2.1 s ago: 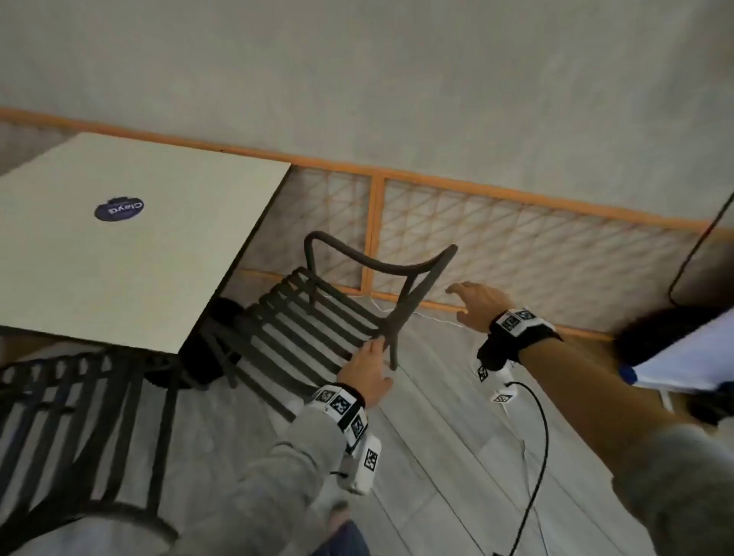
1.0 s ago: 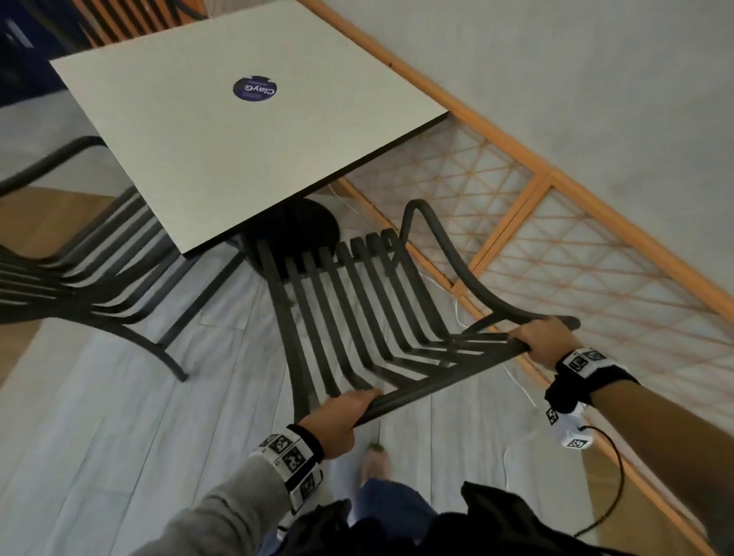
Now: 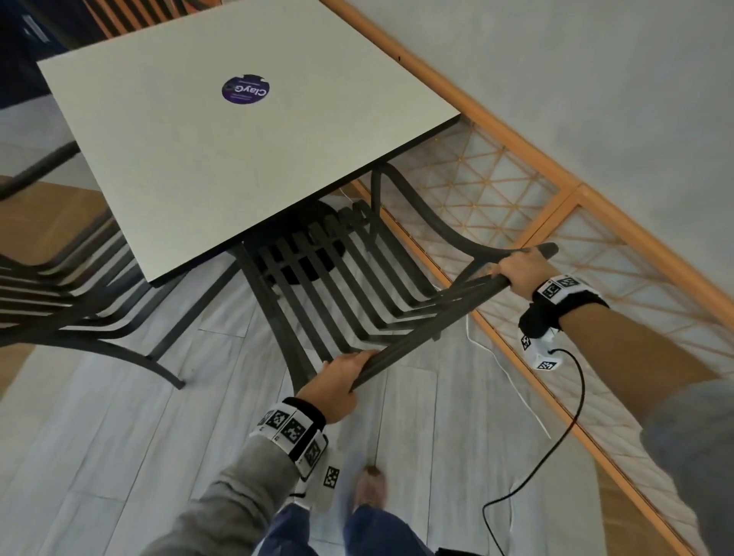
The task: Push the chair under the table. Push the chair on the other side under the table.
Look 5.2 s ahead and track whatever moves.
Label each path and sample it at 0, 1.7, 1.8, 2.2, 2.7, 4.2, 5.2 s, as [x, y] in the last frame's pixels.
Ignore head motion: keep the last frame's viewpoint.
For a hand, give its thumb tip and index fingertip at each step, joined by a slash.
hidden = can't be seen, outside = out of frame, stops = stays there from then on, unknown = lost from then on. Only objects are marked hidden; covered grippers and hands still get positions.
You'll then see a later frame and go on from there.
dark slatted armchair: [367, 292] [290, 285] stops
dark slatted armchair: [75, 281] [75, 281] [75, 281] [75, 281] [75, 281] outside [65, 231]

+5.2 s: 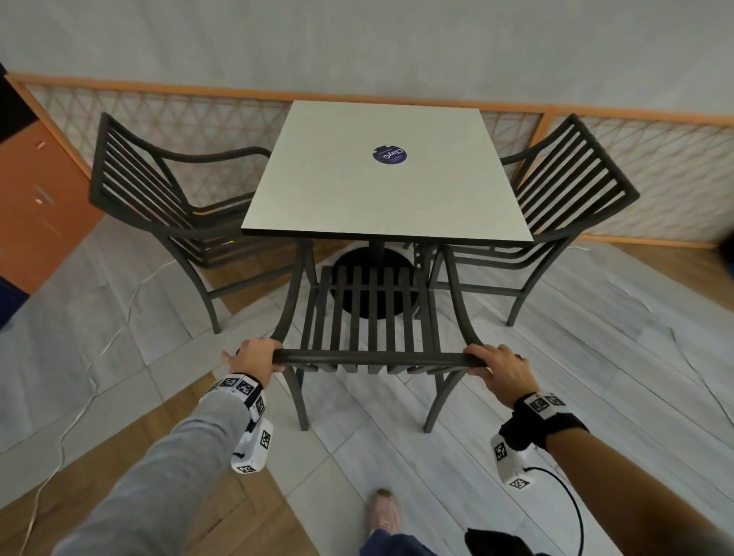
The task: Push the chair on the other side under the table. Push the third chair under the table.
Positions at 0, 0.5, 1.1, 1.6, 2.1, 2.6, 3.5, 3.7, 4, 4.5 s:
dark slatted armchair: [373, 327] [369, 324] [291, 290] stops
dark slatted armchair: [183, 212] [183, 212] [183, 212] [183, 212] [183, 212] [164, 180] [151, 174] [159, 169] [179, 163] [203, 156]
left hand: [282, 365]/[287, 361] [261, 368]/[268, 350] unknown
right hand: [472, 365]/[465, 359] [395, 366]/[378, 343] unknown

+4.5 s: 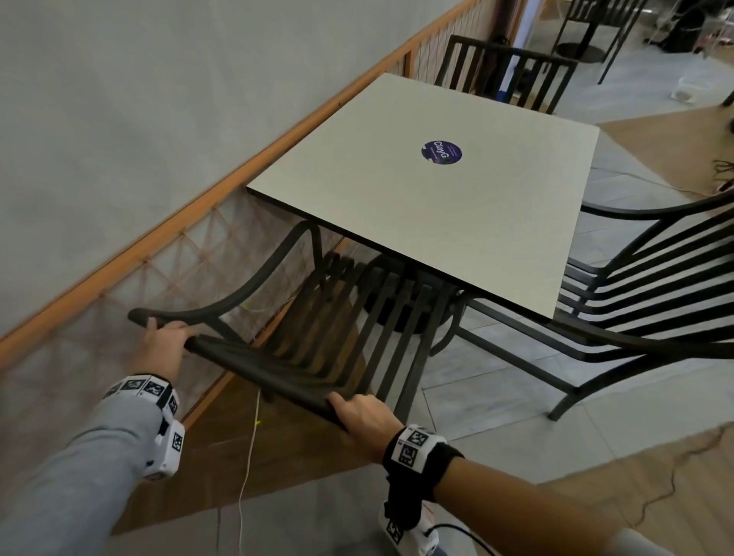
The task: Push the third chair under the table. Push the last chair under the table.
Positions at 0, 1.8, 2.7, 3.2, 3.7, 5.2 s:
dark slatted armchair: [637, 292] [637, 292] [637, 292] [637, 292] [637, 292] [589, 301]
dark slatted armchair: [321, 338] [323, 346] [330, 342] [341, 339] stops
left hand: [179, 360]/[195, 341] [343, 394]/[291, 387] [364, 386]/[317, 370] [413, 417]/[359, 406] [633, 520]/[586, 487] [602, 326]/[563, 327]
right hand: [342, 419]/[333, 396] [444, 359]/[419, 342] [432, 338]/[414, 332] [459, 349]/[439, 341] [667, 377]/[634, 354] [618, 213]/[599, 203]

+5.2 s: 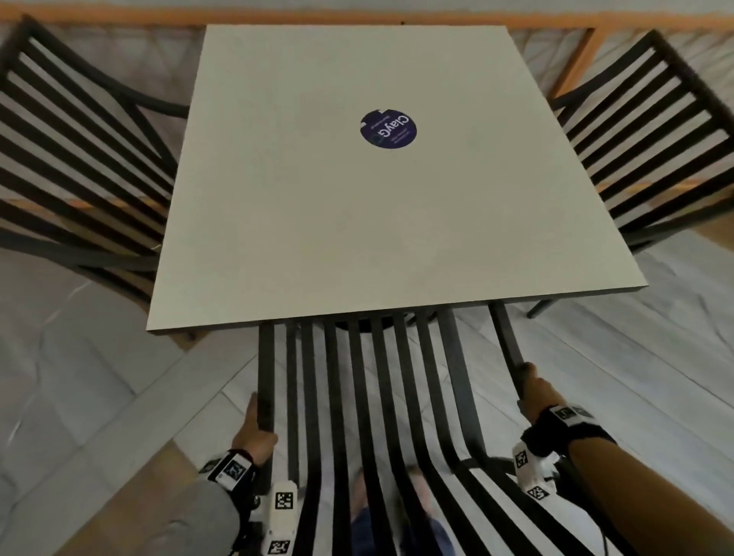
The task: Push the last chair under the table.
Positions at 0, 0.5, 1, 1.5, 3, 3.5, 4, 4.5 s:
dark slatted armchair: [648, 149] [648, 149] [648, 149] [648, 149] [560, 189] [530, 203] [537, 210] [531, 209]
dark slatted armchair: [384, 436] [382, 439] [383, 432] [390, 392] stops
left hand: [274, 436]/[255, 391] [273, 435]/[255, 387] [277, 436]/[258, 386] [304, 422]/[295, 395] [680, 235]/[660, 218] [596, 251]/[580, 242] [604, 258]/[590, 253] [596, 253]/[586, 247]
right hand: [526, 401]/[528, 368] [526, 402]/[528, 378] [525, 399]/[528, 371] [607, 385]/[626, 367] outside outside outside outside

